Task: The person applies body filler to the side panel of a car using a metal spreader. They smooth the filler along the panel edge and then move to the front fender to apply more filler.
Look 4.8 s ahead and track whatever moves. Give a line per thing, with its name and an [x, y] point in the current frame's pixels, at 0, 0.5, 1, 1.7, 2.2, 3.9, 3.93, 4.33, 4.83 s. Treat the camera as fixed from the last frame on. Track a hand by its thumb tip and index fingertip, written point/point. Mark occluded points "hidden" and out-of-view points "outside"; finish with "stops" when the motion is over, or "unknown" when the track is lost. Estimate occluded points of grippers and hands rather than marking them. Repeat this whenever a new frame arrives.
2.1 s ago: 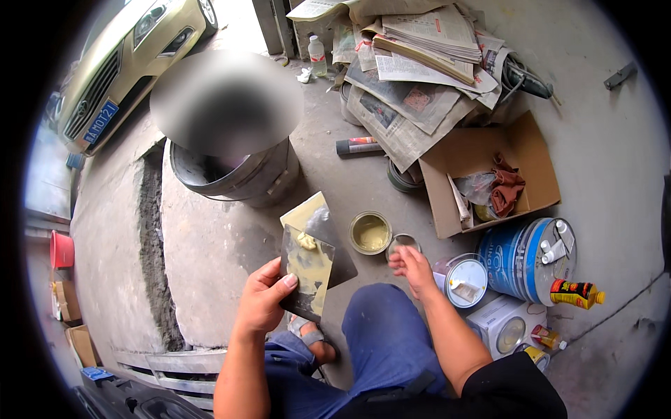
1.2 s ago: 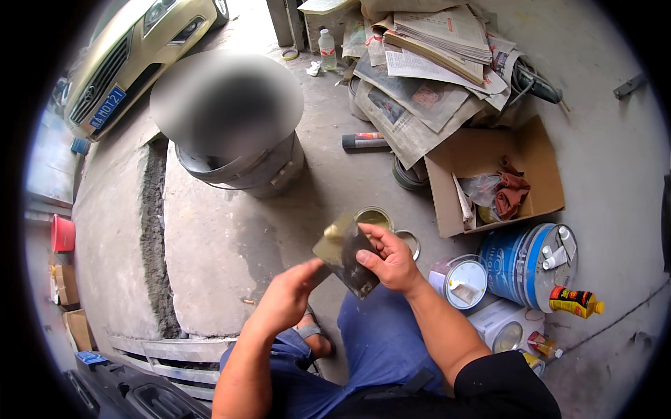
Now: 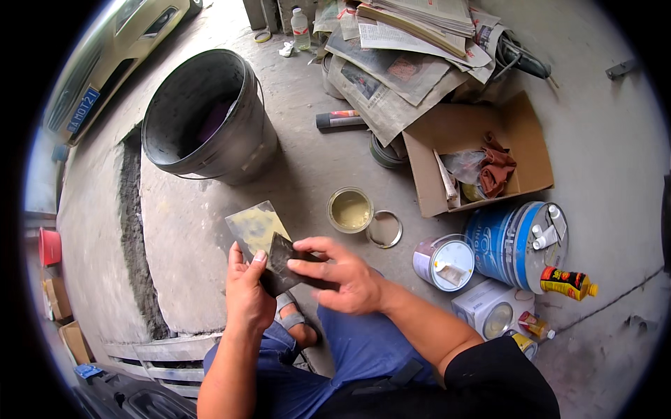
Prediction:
metal spreader with patchy filler smears: [257, 233] [238, 241] [240, 237] [286, 255] [266, 257] [239, 269] [239, 270] [238, 279] [240, 273]
metal spreader with yellow-coated edge: [287, 266] [326, 249] [328, 238] [310, 220] [268, 212] [230, 220] [230, 221] [229, 234] [230, 225]
small can of yellow body filler: [350, 211] [350, 211] [350, 211] [350, 211] [350, 211] [357, 211] [362, 211] [376, 208] [399, 197]
round metal can lid: [384, 229] [384, 229] [384, 229] [384, 229] [384, 229] [356, 206] [361, 206] [376, 205] [399, 195]
left hand: [264, 253]/[256, 230] [239, 251]/[226, 231] [242, 246]/[232, 225] [279, 260]/[282, 242] [258, 261]/[260, 243] [233, 273]/[232, 255] [233, 274]/[232, 256] [232, 284]/[230, 268] [235, 278]/[234, 261]
right hand: [319, 290]/[294, 260] [344, 249]/[331, 229] [342, 235]/[335, 227] [316, 237]/[316, 228] [399, 244]/[403, 249] [346, 219]/[364, 187] [351, 216]/[369, 186] [368, 189]/[380, 166] [374, 207]/[377, 184]

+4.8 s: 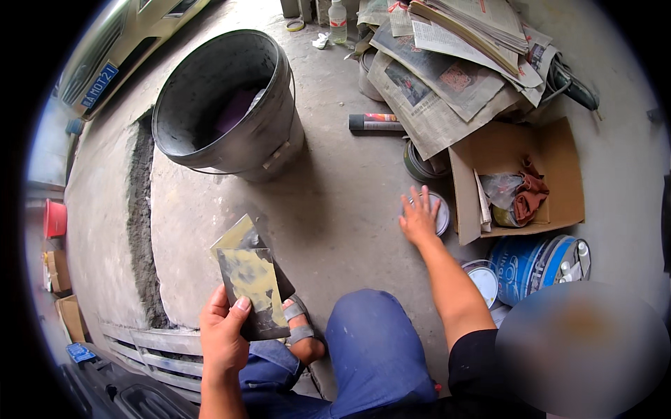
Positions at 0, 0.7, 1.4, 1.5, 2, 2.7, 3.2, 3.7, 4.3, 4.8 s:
metal spreader with patchy filler smears: [253, 293] outside hidden hidden hidden hidden hidden hidden hidden hidden
metal spreader with yellow-coated edge: [244, 237] [273, 369] hidden hidden hidden hidden hidden hidden hidden hidden
left hand: [246, 300]/[246, 278] outside/[250, 417] unknown
right hand: [400, 221]/[405, 196] [321, 387]/[304, 354] unknown

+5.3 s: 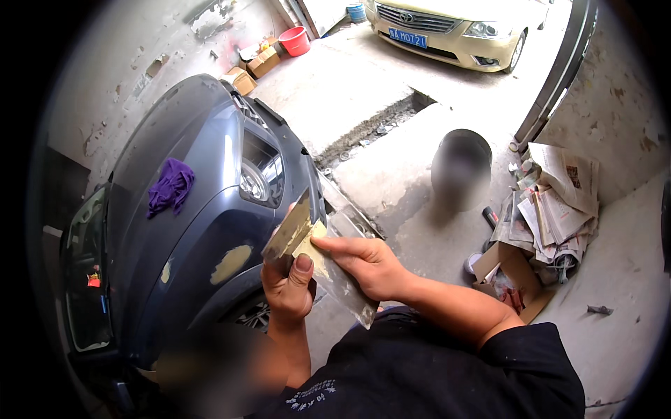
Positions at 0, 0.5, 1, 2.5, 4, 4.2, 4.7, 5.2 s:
metal spreader with patchy filler smears: [288, 230] [288, 230] [301, 240] [288, 218] [296, 241] [291, 232] [296, 240] [295, 246]
metal spreader with yellow-coated edge: [337, 278] [329, 284] [339, 263] [319, 269] [337, 260] [328, 278] [328, 273] [326, 270]
left hand: [301, 257]/[284, 224] [293, 274]/[285, 235] [302, 271]/[295, 239] [292, 269]/[295, 214] [282, 250]/[284, 223] [288, 259]/[280, 227] [298, 262]/[292, 231] [300, 265]/[294, 235]
right hand: [333, 256]/[313, 241] [327, 262]/[306, 247] [348, 248]/[320, 237] [321, 255]/[301, 238] [340, 247]/[321, 236] [326, 264]/[305, 252] [325, 255]/[305, 243] [332, 255]/[310, 242]

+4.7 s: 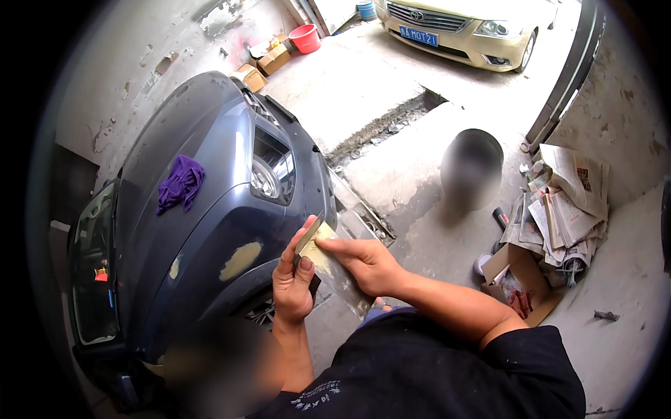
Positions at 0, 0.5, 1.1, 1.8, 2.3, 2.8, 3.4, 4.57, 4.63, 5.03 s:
metal spreader with patchy filler smears: [307, 239] [306, 245] [317, 263] [314, 259] [311, 246] [336, 270] [335, 273] [322, 238] [325, 240] [335, 249]
metal spreader with yellow-coated edge: [339, 272] [337, 269] [354, 232] [347, 244] [344, 242] [337, 234] [341, 235] [354, 256] [352, 248] [380, 215]
left hand: [309, 261]/[303, 230] [311, 265]/[305, 234] [311, 261]/[302, 240] [316, 252]/[322, 237] [320, 245]/[314, 226] [332, 248]/[336, 243] [331, 246]/[335, 239] [312, 232]/[314, 223] [318, 233]/[320, 225] [318, 235]/[321, 227]
right hand: [336, 255]/[316, 241] [343, 254]/[321, 241] [360, 226]/[363, 191] [349, 246]/[356, 228] [345, 239]/[352, 223] [341, 238]/[343, 222] [343, 239]/[348, 223] [361, 250]/[367, 238] [361, 234]/[368, 225] [377, 214]/[382, 201]

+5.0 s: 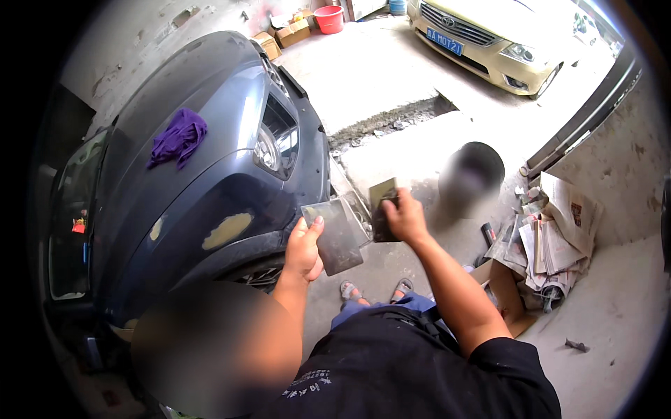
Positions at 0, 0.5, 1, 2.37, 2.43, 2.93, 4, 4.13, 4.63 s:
metal spreader with patchy filler smears: [334, 237] [335, 238] [306, 242] [307, 247] [308, 246] [313, 250] [330, 235] [314, 229] [291, 210]
metal spreader with yellow-coated edge: [385, 209] [354, 273] [348, 253] [348, 242] [353, 247] [349, 262] [382, 215] [375, 248] [346, 288]
left hand: [319, 219]/[324, 211] [332, 220]/[332, 216] [294, 213]/[321, 211] [299, 208]/[334, 210] [295, 210]/[332, 214] [303, 212]/[338, 216] [322, 221]/[304, 199] [304, 216]/[289, 191] [293, 232]/[275, 196]
right hand: [382, 208]/[389, 195] [349, 256]/[359, 258] [354, 244]/[345, 231] [348, 230]/[336, 223] [353, 239]/[341, 228] [346, 256]/[325, 250] [371, 203]/[359, 190] [374, 238]/[363, 220] [344, 268]/[325, 250]

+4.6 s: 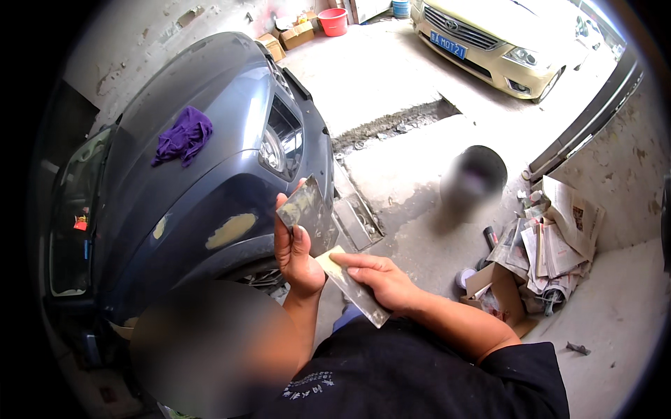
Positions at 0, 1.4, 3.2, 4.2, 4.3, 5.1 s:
metal spreader with patchy filler smears: [301, 207] [327, 249] [385, 235] [399, 249] [396, 248] [299, 231]
metal spreader with yellow-coated edge: [352, 287] [372, 230] [348, 240] [338, 237] [336, 236] [298, 207]
left hand: [302, 229]/[285, 192] [313, 237]/[318, 211] [345, 242]/[340, 228] [320, 221]/[349, 216] [316, 220]/[347, 217] [270, 211]/[310, 195]
right hand: [351, 266]/[333, 248] [369, 215]/[354, 199] [392, 219]/[382, 216] [403, 237]/[379, 221] [400, 236]/[376, 221] [308, 241]/[301, 219]

